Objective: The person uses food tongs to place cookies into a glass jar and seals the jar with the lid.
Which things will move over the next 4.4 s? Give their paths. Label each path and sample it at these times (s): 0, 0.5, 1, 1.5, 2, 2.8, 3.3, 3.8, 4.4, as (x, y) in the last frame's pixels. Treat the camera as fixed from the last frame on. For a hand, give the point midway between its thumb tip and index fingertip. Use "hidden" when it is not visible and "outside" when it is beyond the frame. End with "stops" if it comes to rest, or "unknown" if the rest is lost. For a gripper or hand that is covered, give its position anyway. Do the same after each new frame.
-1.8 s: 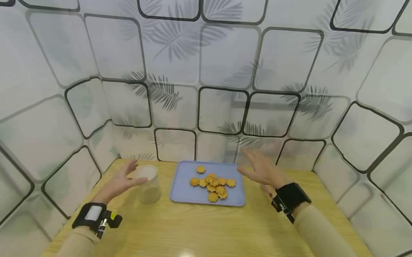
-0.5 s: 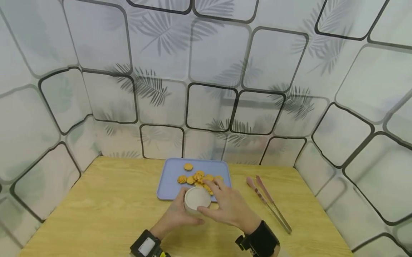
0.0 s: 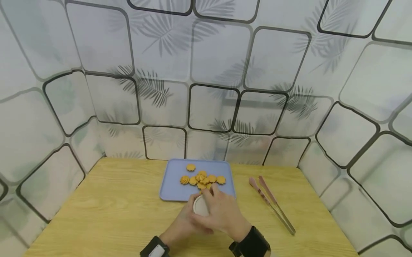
clear glass jar: (202, 209) (201, 212) (202, 216) (203, 214) (202, 214) (201, 215) (201, 217) (202, 218) (205, 220)
round white jar lid: (204, 205) (204, 207) (203, 209) (204, 208) (204, 208) (203, 208) (203, 209) (205, 208) (226, 207)
right hand: (195, 203) (195, 205) (196, 210) (197, 204) (197, 208) (197, 209) (197, 214) (198, 216) (221, 207)

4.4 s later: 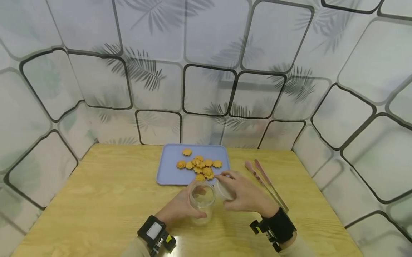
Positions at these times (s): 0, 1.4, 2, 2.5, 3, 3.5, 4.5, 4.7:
round white jar lid: (223, 190) (235, 206) stops
pink-tipped food tongs: (265, 183) (265, 183) (265, 183) (248, 176) (235, 175) (234, 174) (232, 180) (230, 183)
flower-shaped golden cookie: (217, 164) (217, 164) (217, 164) (217, 164) (217, 164) (217, 163) (211, 169) (208, 172)
right hand: (218, 190) (250, 183) (270, 191) (254, 182) (243, 182) (243, 184) (248, 192) (249, 196)

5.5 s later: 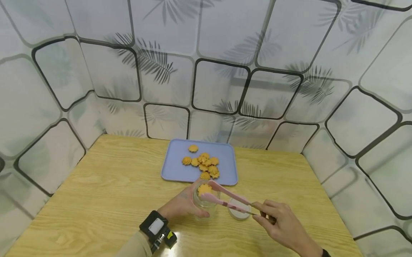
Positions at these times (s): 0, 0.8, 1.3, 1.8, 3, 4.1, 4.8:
pink-tipped food tongs: (235, 202) (238, 195) (237, 180) (232, 181) (240, 188) (233, 203) (243, 185)
flower-shaped golden cookie: (213, 170) (213, 170) (213, 169) (213, 169) (214, 170) (205, 191) (207, 200)
right hand: (251, 210) (252, 202) (244, 186) (240, 186) (252, 198) (248, 212) (252, 196)

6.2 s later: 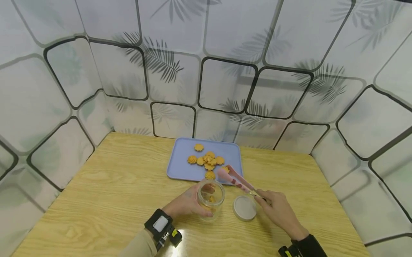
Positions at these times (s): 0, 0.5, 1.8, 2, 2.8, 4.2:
pink-tipped food tongs: (245, 186) (246, 194) (237, 204) (237, 205) (234, 169) (229, 169)
flower-shaped golden cookie: (225, 171) (220, 174) (210, 188) (210, 190) hidden hidden
right hand: (254, 193) (259, 205) (253, 214) (253, 214) (243, 177) (239, 177)

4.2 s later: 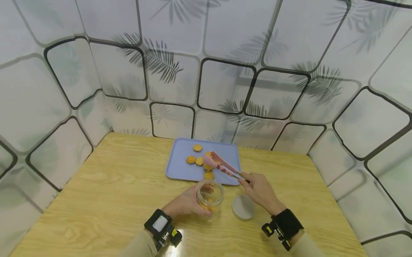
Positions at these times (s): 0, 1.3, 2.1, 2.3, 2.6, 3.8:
pink-tipped food tongs: (228, 168) (236, 204) (238, 198) (242, 182) (235, 171) (234, 175)
flower-shaped golden cookie: (209, 156) (210, 189) hidden hidden hidden hidden
right hand: (238, 177) (254, 214) (252, 208) (255, 194) (246, 179) (247, 183)

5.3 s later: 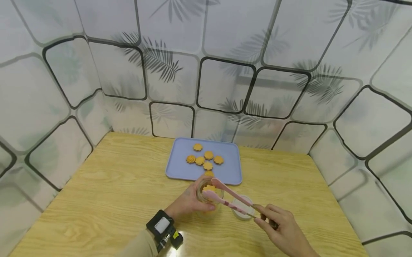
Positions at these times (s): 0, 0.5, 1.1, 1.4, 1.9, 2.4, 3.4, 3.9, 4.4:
pink-tipped food tongs: (238, 202) (244, 189) (227, 181) (227, 184) (228, 184) (241, 185) (235, 205) stops
flower-shaped golden cookie: (209, 174) (209, 174) (210, 174) (210, 174) (212, 173) (224, 168) (209, 188) (208, 188) hidden
right hand: (253, 212) (257, 202) (237, 189) (235, 193) (237, 193) (254, 199) (251, 217) stops

